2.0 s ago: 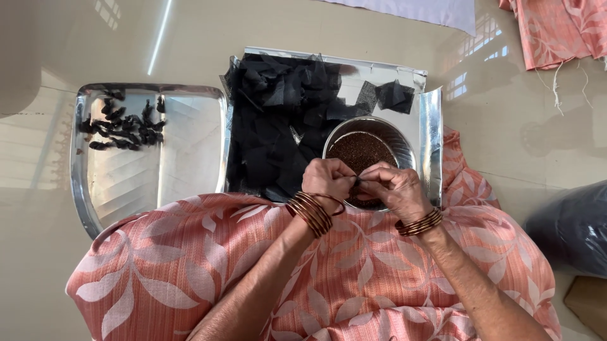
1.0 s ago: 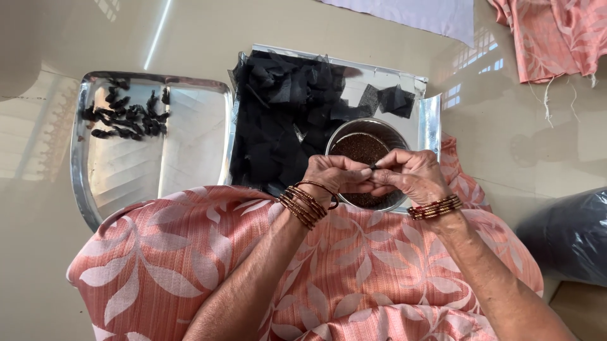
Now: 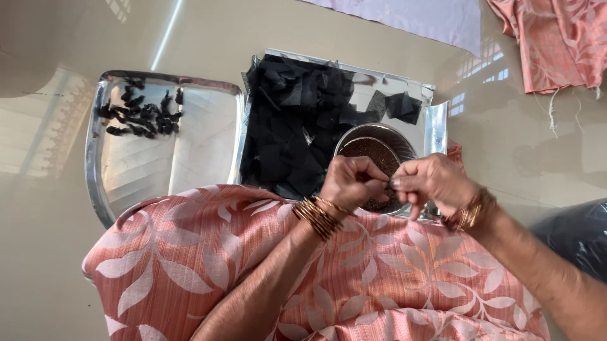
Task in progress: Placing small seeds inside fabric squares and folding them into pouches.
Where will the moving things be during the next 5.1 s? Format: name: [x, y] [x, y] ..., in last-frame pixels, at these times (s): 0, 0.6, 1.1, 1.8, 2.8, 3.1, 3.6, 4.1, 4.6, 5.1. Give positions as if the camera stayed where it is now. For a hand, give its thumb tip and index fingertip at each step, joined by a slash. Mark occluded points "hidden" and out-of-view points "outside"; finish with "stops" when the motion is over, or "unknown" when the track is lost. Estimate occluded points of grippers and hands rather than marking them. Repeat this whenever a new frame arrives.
black fabric seed pouch: [390, 183] [385, 187] [400, 194] [391, 202] [398, 197] [389, 176] hidden hidden hidden hidden
left hand: [386, 184]/[385, 182] [382, 187]/[379, 186] [395, 198]/[394, 196] [387, 203]/[385, 203] [402, 222]/[394, 207] [377, 184]/[379, 172] [153, 88]/[145, 85] [143, 99]/[135, 96] [306, 134]/[301, 134] [281, 126]/[273, 125]
right hand: [394, 184]/[392, 191] [401, 206]/[392, 177] [409, 191]/[407, 207] [408, 209]/[399, 198] [406, 201]/[408, 208] [395, 169]/[397, 179] [319, 152]/[316, 155] [307, 169]/[310, 165] [317, 162]/[312, 157] [303, 164]/[310, 154]

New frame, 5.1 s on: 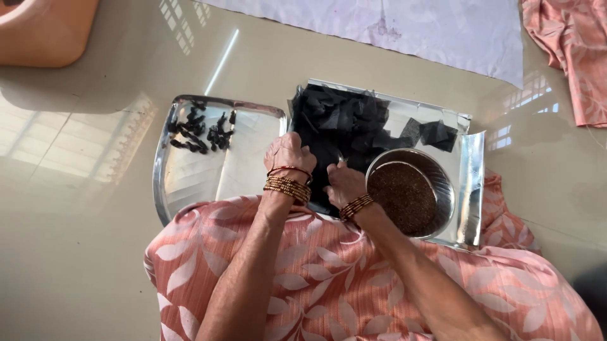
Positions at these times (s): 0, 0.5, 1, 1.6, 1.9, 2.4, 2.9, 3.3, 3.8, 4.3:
black fabric square pouch: hidden hidden [320, 171] [372, 162] [376, 165] [385, 179] [382, 180] [380, 187] [390, 201] [390, 206]
left hand: [305, 149]/[298, 148] [298, 138]/[289, 145] [292, 129]/[288, 133] [364, 162]/[364, 154] [360, 166]/[359, 156] [363, 172]/[353, 169] [373, 177]/[378, 175] [372, 189]/[379, 184] [383, 201]/[391, 198] [382, 205]/[391, 205]
right hand: [326, 185]/[332, 176] [326, 198]/[330, 192] [328, 183]/[332, 179] [392, 172]/[392, 155] [400, 175]/[404, 156] [407, 178]/[410, 164] [394, 199]/[399, 196] [408, 209]/[407, 209] [394, 197]/[395, 197] [402, 198]/[399, 201]

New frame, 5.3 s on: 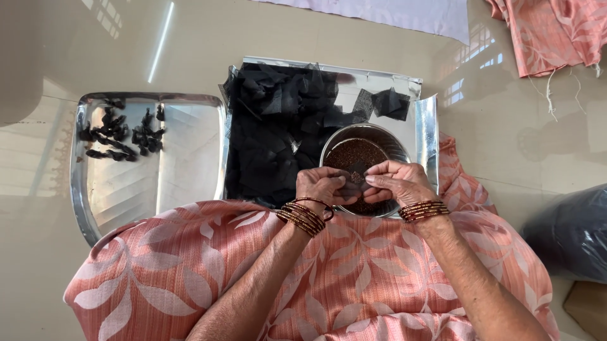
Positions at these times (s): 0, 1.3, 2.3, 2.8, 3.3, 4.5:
black fabric square pouch: [356, 184] [360, 184] [359, 182] [357, 172] [372, 162] [377, 189]
left hand: [342, 176]/[349, 175] [349, 180]/[351, 181] [353, 179]/[353, 177] [347, 175]/[350, 161] [356, 166]/[352, 152] [368, 193]/[369, 186]
right hand: [370, 179]/[369, 175] [374, 181]/[372, 183] [367, 189]/[363, 183] [361, 179]/[363, 170] [367, 167]/[363, 163] [385, 190]/[383, 188]

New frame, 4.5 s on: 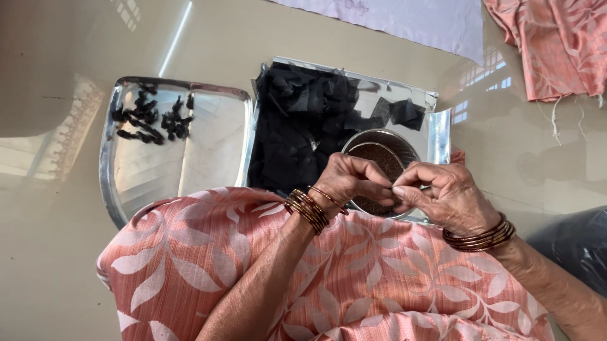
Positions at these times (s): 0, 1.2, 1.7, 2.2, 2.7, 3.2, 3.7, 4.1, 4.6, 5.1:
black fabric square pouch: [393, 190] [396, 177] [391, 182] [396, 203] [410, 202] [398, 196] [410, 198] [392, 201] [407, 200] [396, 218]
left hand: [385, 193]/[386, 187] [390, 178]/[388, 177] [391, 181]/[391, 183] [391, 198]/[394, 198] [402, 201]/[403, 199] [390, 194]/[393, 190] [406, 223]/[405, 201] [387, 202]/[388, 203] [402, 216]/[400, 202] [388, 216]/[391, 217]
right hand: [400, 192]/[398, 190] [401, 170]/[400, 180] [398, 178]/[402, 174] [418, 217]/[406, 197] [418, 197]/[419, 211] [429, 213]/[403, 190] [417, 195]/[420, 212] [418, 208]/[397, 192] [411, 204]/[412, 217] [424, 224]/[406, 203]

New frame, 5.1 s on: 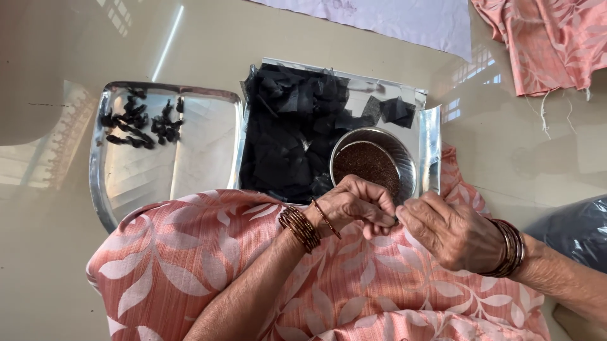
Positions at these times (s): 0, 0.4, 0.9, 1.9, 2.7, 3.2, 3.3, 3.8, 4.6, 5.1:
black fabric square pouch: [396, 219] [407, 215] [393, 227] [401, 233] hidden hidden hidden [199, 136] stops
black fabric square pouch: hidden hidden hidden hidden hidden hidden hidden hidden [319, 154] [353, 163]
left hand: [388, 216]/[391, 218] [394, 229]/[403, 223] [391, 222]/[392, 224] [396, 232]/[394, 233] [304, 143]/[306, 133] [167, 115]/[159, 112] [166, 111]/[151, 108] [290, 144]/[286, 143] [313, 145]/[311, 155] [342, 162]/[341, 156]
right hand: [424, 224]/[406, 203] [416, 224]/[412, 231] [424, 241]/[404, 220] [420, 251]/[411, 223] [342, 137]/[350, 161] [308, 156]/[310, 161] [309, 151]/[312, 159] [311, 163]/[319, 163] [331, 154]/[329, 159] [361, 179]/[367, 177]

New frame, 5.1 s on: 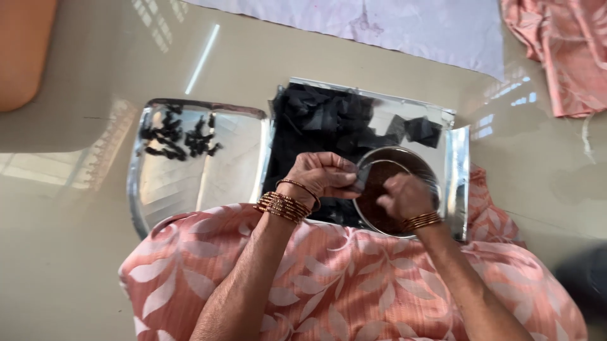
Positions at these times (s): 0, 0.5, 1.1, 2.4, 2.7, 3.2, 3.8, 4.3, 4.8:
black fabric square pouch: [361, 176] [372, 185] [381, 194] [385, 205] [386, 202] [386, 198] [386, 200] [392, 192] [383, 194]
left hand: [350, 174]/[349, 169] [368, 189]/[369, 182] [372, 194]/[375, 190] [372, 200]/[376, 197] [378, 202]/[376, 199] [368, 191]/[374, 191] [378, 196]/[380, 194] [377, 189]/[378, 187] [377, 190]/[380, 186]
right hand: [373, 191]/[379, 189] [393, 191]/[394, 192] [394, 184]/[389, 185] [394, 192]/[391, 190] [391, 198]/[391, 197] [401, 194]/[395, 192] [399, 205]/[392, 198] [408, 202]/[400, 188] [387, 203]/[386, 197]

